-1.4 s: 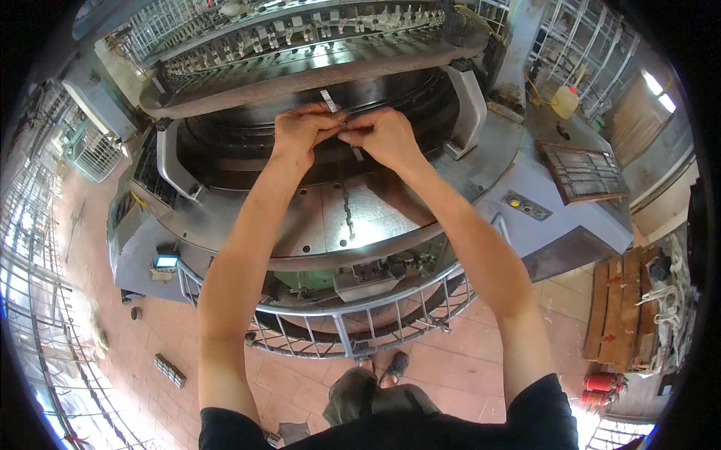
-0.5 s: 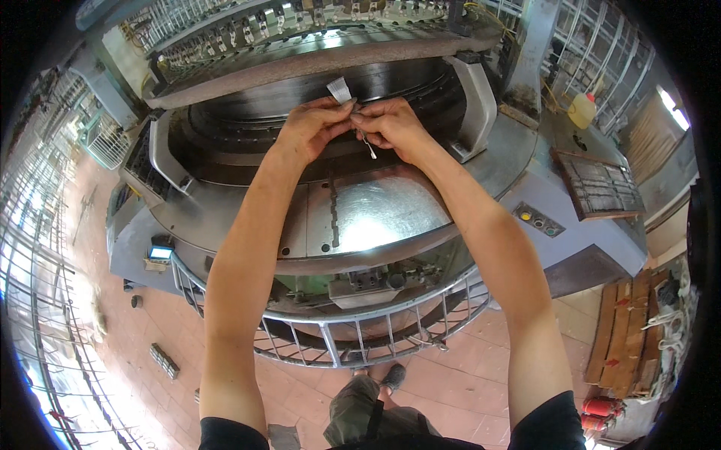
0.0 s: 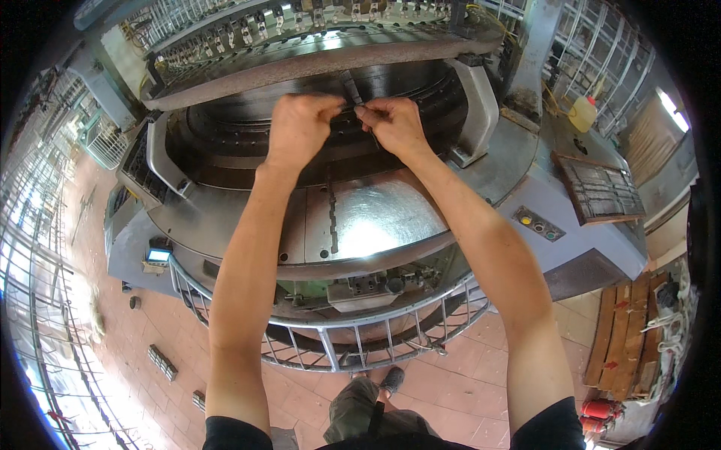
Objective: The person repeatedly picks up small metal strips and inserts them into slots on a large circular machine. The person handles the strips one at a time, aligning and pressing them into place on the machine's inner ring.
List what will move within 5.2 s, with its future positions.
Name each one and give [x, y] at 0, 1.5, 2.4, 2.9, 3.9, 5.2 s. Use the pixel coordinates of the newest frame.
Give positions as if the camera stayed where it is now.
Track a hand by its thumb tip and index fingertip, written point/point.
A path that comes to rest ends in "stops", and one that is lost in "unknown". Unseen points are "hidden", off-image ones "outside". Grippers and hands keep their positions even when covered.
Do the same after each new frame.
left hand: [331, 111]/[334, 103] [327, 126]/[341, 116] [329, 130]/[345, 118] [330, 129]/[344, 119] [331, 130]/[347, 121] [314, 135]/[332, 129]
right hand: [357, 111]/[361, 114] [359, 110]/[361, 111] [360, 109]/[364, 111] [361, 109]/[366, 111] [364, 109]/[367, 111] [359, 130]/[364, 127]

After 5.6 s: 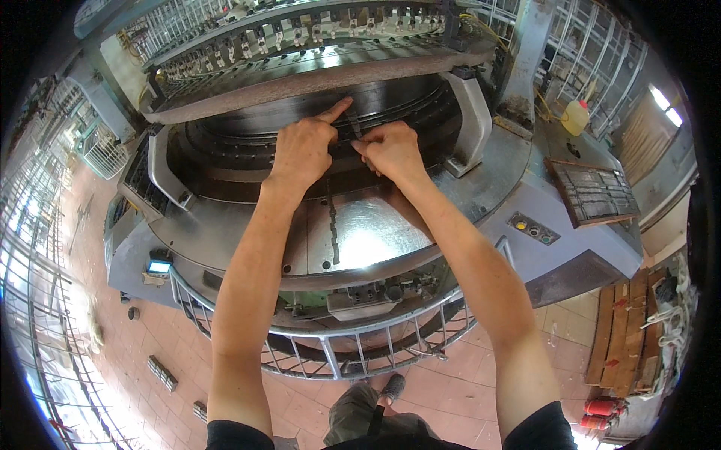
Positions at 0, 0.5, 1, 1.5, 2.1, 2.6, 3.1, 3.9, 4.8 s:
bunch of thin metal needles: [358, 135] [357, 141] [353, 123] [338, 109] hidden hidden hidden hidden hidden
bunch of thin metal needles: hidden hidden [296, 157] [296, 144] [322, 112] [319, 133] [336, 127] [369, 115] [371, 115]
left hand: [318, 150]/[332, 143] [317, 142]/[344, 117] [320, 139]/[350, 100] [311, 132]/[338, 93] [321, 116]/[329, 101] [324, 113]/[323, 105] [327, 115]/[326, 109] [347, 141]/[357, 126] [346, 141]/[358, 124]
right hand: [355, 145]/[363, 148] [358, 152]/[364, 152] [355, 133]/[360, 134] [340, 108]/[355, 108] [345, 95]/[337, 97] [343, 92]/[334, 88] [337, 131]/[338, 136] [370, 122]/[371, 122] [370, 121]/[370, 120]

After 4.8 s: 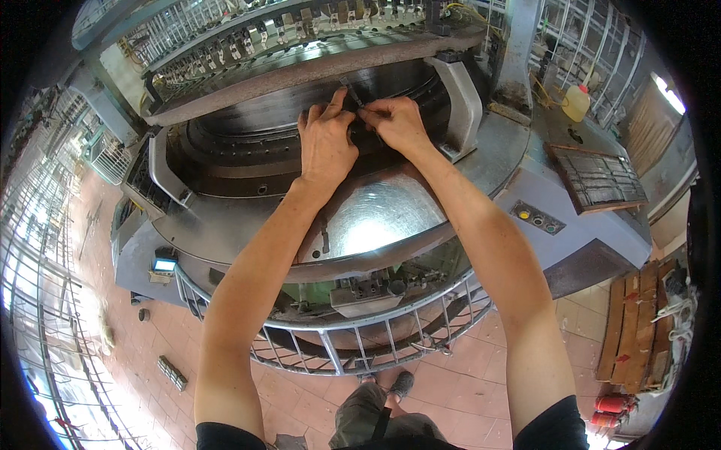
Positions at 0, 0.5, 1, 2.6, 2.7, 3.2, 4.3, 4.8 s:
bunch of thin metal needles: [324, 229] [324, 229] [324, 229] [324, 229] [324, 229] [324, 229] [351, 239] [364, 217]
left hand: [339, 134]/[350, 117] [339, 137]/[351, 119] [331, 137]/[337, 131] [321, 115]/[325, 116] [320, 113]/[324, 114] [313, 117]/[317, 118] [346, 235]/[354, 223] [325, 184]/[311, 171]
right hand: [362, 114]/[363, 112] [364, 113]/[365, 113] [353, 115]/[355, 112] [341, 80]/[334, 82] [332, 91]/[322, 87] [353, 86]/[346, 82] [360, 247]/[361, 245] [381, 232]/[377, 224]

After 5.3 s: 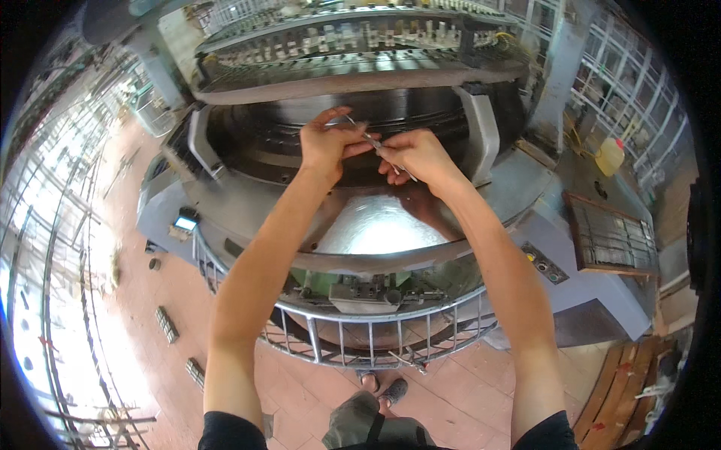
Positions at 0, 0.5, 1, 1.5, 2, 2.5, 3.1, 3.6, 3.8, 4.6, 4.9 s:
bunch of thin metal needles: [379, 146] [389, 127] [382, 126] [385, 131] [394, 120] [395, 120] [395, 120] [396, 120] [396, 119] [388, 122] [388, 129]
left hand: [358, 125]/[348, 111] [374, 111]/[364, 103] [376, 111]/[370, 106] [383, 119]/[378, 116] [374, 137]/[383, 126] [375, 140]/[384, 130] [373, 139]/[384, 129] [374, 142]/[383, 133] [375, 142]/[384, 134] [372, 140]/[375, 134] [371, 142]/[370, 138]
right hand: [380, 148]/[377, 154] [391, 126]/[389, 130] [380, 134]/[386, 129] [380, 137]/[384, 143] [393, 128]/[395, 128] [394, 126]/[396, 125] [393, 126]/[395, 126] [394, 126]/[396, 125] [394, 127]/[397, 126] [388, 130]/[391, 128] [391, 139]/[394, 143]

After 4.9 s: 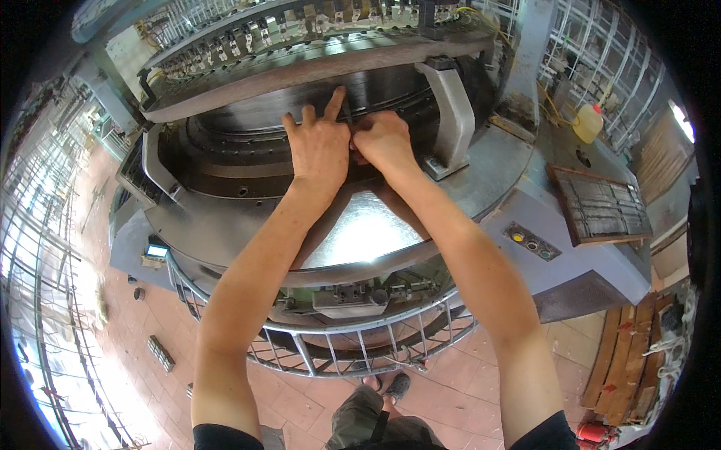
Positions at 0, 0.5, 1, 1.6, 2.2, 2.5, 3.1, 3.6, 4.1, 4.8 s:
bunch of thin metal needles: [349, 121] [352, 120] [350, 105] [339, 95] hidden hidden hidden hidden hidden hidden
left hand: [332, 138]/[331, 134] [331, 140]/[335, 130] [326, 134]/[328, 135] [322, 131]/[326, 130] [318, 122]/[321, 124] [317, 129]/[318, 132] [314, 134]/[317, 131] [340, 140]/[344, 123] [552, 188]/[560, 175] [552, 177]/[555, 165]
right hand: [353, 132]/[357, 136] [360, 139]/[359, 136] [353, 115]/[352, 111] [339, 91]/[353, 99] [338, 81]/[329, 79] [336, 82]/[326, 80] [344, 91]/[338, 94] [441, 279]/[444, 264] [599, 241]/[594, 238] [565, 200]/[565, 197]

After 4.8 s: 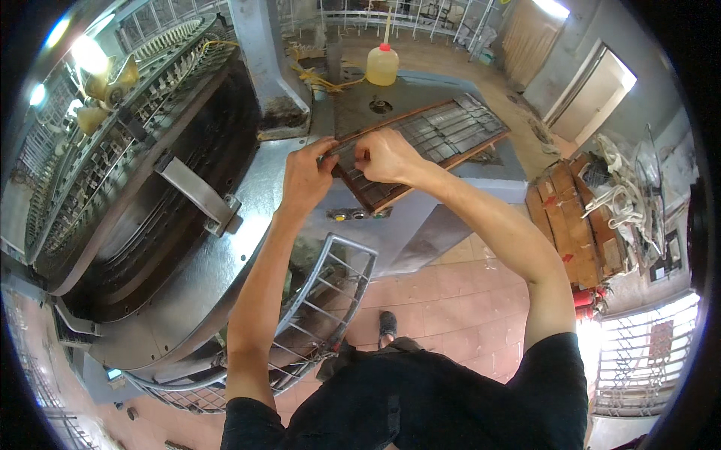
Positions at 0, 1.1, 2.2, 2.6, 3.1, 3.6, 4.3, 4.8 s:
wide stack of metal needles: hidden [342, 152] [344, 149] [350, 139] [316, 156] [161, 302] [147, 320] [192, 376]
left hand: [334, 157]/[335, 142] [337, 139]/[336, 131] [337, 138]/[331, 135] [356, 134]/[339, 119] [312, 143]/[295, 126] [181, 297]/[179, 306] [155, 326]/[135, 310] [198, 378]/[183, 366]
right hand: [364, 164]/[365, 160] [367, 168]/[373, 162] [367, 167]/[371, 161] [361, 156]/[365, 145] [350, 200]/[342, 192] [368, 242]/[366, 229] [394, 207]/[391, 207] [331, 350]/[329, 340]

